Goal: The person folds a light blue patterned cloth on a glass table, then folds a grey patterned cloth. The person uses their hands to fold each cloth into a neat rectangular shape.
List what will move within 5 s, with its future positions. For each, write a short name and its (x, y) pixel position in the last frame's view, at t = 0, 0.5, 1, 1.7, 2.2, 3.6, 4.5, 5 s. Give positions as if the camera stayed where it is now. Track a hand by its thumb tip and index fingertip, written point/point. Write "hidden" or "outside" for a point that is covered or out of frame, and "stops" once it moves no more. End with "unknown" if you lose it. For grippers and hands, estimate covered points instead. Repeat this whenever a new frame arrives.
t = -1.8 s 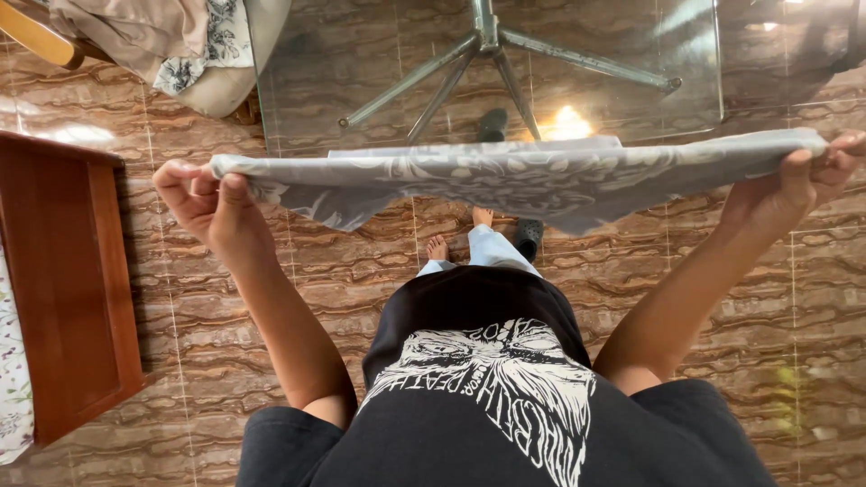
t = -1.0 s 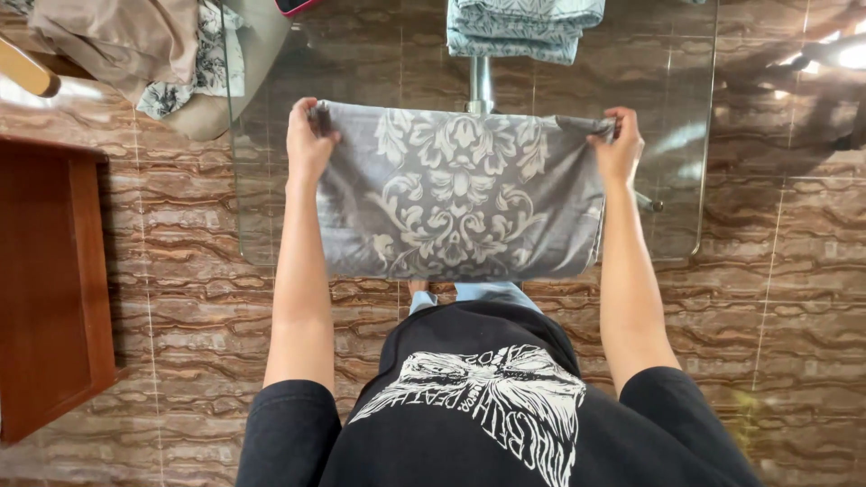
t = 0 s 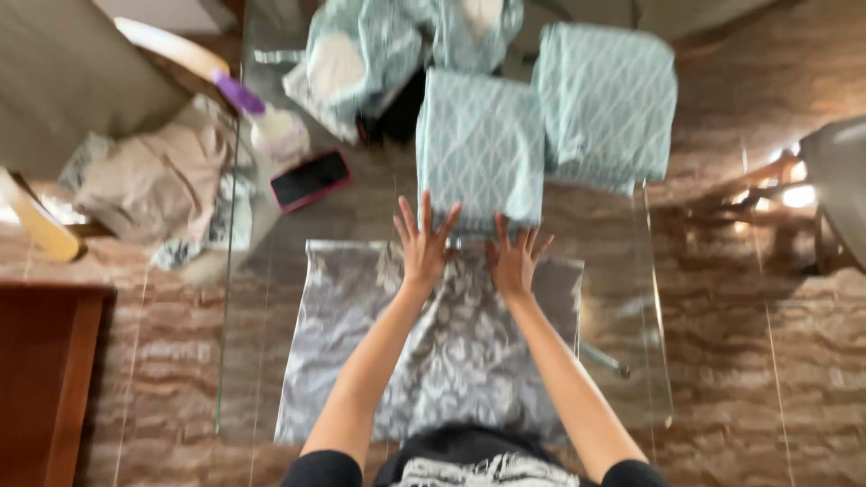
grey floral patterned cloth: (436, 345) (436, 345) (424, 362) (413, 347) (436, 361) (447, 403) (451, 397) (442, 426)
folded light blue patterned cloth: (480, 152) (469, 160) (473, 131) hidden hidden hidden hidden hidden
left hand: (454, 252)/(458, 204) (439, 231)/(454, 191) (430, 305)/(408, 270) (370, 301)/(350, 276) (313, 372)/(301, 374) (328, 355)/(326, 351) (326, 354)/(312, 361) (311, 358)/(303, 359)
right hand: (486, 243)/(500, 212) (489, 238)/(484, 206) (482, 319)/(504, 286) (501, 300)/(519, 274) (565, 391)/(583, 390) (585, 380)/(591, 365) (591, 381)/(597, 367) (602, 380)/(613, 363)

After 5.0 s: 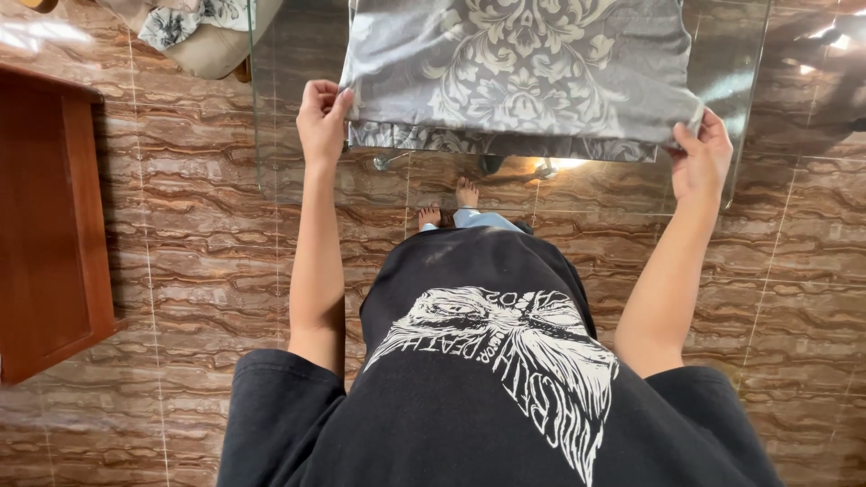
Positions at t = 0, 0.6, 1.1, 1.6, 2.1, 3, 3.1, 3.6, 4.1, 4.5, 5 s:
grey floral patterned cloth: (518, 54) (511, 49) (500, 51) (453, 59) (422, 57) (432, 52) (432, 52) (473, 56) (468, 62) (543, 49) (541, 58)
left hand: (349, 90)/(339, 94) (355, 120)/(343, 118) (356, 129)/(343, 130) (447, 131)/(439, 101) (405, 151)/(409, 105) (466, 142)/(448, 111) (466, 143)/(448, 113) (473, 165)/(468, 128) (426, 120)/(410, 92) (477, 103)/(471, 69) (404, 161)/(397, 171)
right hand: (672, 127)/(690, 108) (645, 138)/(666, 128) (631, 145)/(646, 144) (570, 174)/(585, 170) (591, 140)/(597, 134) (622, 84)/(629, 64) (623, 78)/(624, 64) (623, 142)/(629, 133) (585, 84)/(597, 81) (646, 153)/(657, 164) (602, 195)/(617, 171)

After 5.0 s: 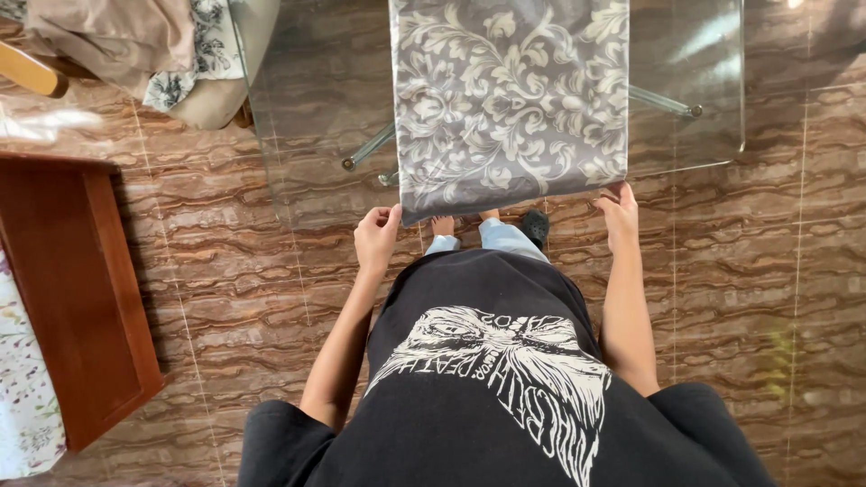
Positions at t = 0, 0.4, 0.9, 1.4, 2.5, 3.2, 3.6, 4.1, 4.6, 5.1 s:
grey floral patterned cloth: (511, 84) (498, 98) (500, 113) (499, 120) (483, 172) (484, 162) (483, 124) (498, 94) (477, 102) (492, 48)
left hand: (397, 206)/(392, 215) (404, 220)/(386, 219) (398, 223)/(395, 205) (388, 204)/(390, 186) (350, 197)/(349, 187) (346, 150)/(347, 144) (322, 82)/(330, 85) (461, 119)/(449, 105) (422, 164)/(381, 111) (393, 129)/(371, 52)
right hand: (596, 200)/(607, 174) (586, 197)/(592, 196) (625, 198)/(636, 185) (650, 210)/(657, 182) (673, 229)/(680, 213) (648, 168)/(650, 157) (635, 84)/(643, 69) (499, 173)/(481, 156) (530, 20)/(543, 6) (636, 35)/(648, 40)

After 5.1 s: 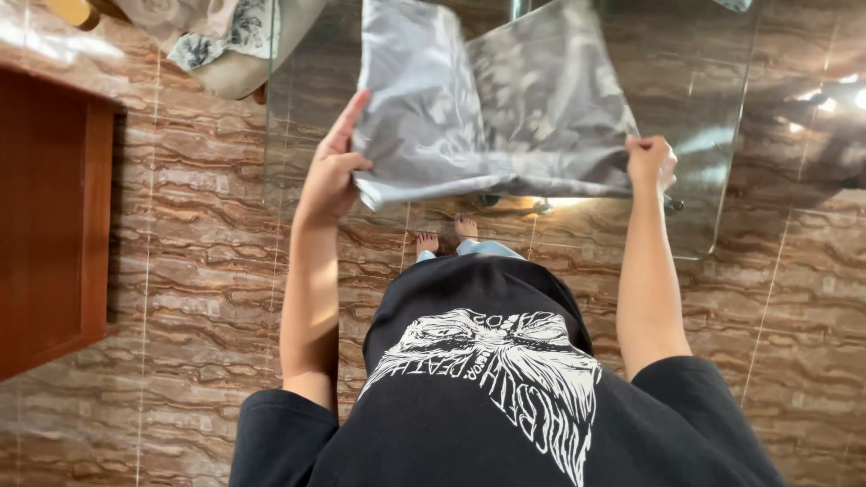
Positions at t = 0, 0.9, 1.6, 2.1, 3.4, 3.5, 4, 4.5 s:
grey floral patterned cloth: (490, 115) (481, 147) (480, 135) (479, 137) (418, 111) (444, 108) (512, 120) (496, 115)
left hand: (371, 168)/(369, 93) (338, 143)/(337, 150) (433, 172)/(432, 139) (478, 213)/(473, 176) (396, 158)/(379, 127) (411, 157)/(398, 123) (412, 152)/(400, 122) (389, 183)/(326, 179)
right hand: (628, 137)/(639, 145) (617, 214)/(626, 213) (590, 228)/(625, 204) (535, 167)/(545, 134) (494, 149)/(496, 120) (509, 162)/(515, 132) (587, 196)/(612, 174) (560, 212)/(569, 200)

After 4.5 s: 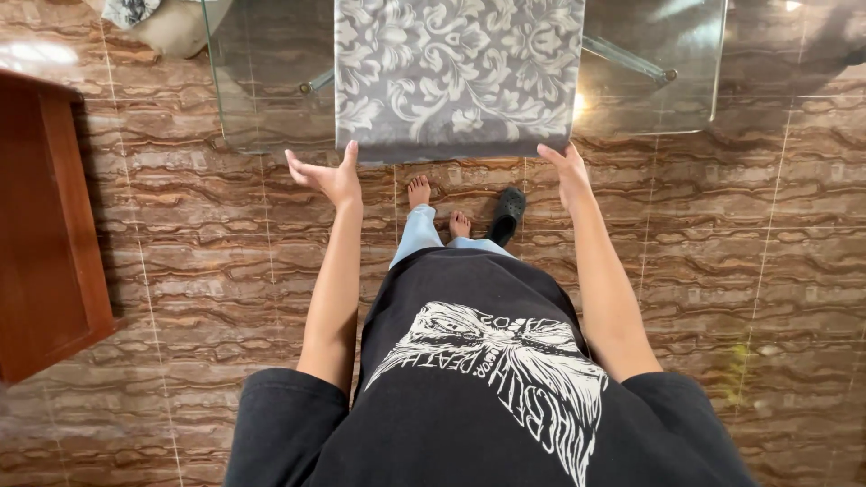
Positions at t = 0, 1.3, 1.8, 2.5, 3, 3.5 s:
grey floral patterned cloth: (457, 47) (425, 91) (426, 95) (431, 99) (485, 90) (494, 107)
left hand: (354, 141)/(285, 147) (324, 208)/(318, 198) (322, 212)/(321, 197) (286, 179)/(282, 173) (336, 43)/(338, 45) (354, 19)/(354, 23)
right hand: (540, 147)/(550, 133) (531, 197)/(533, 179) (541, 216)/(536, 184) (613, 183)/(604, 171) (661, 61)/(652, 65) (633, 28)/(629, 32)

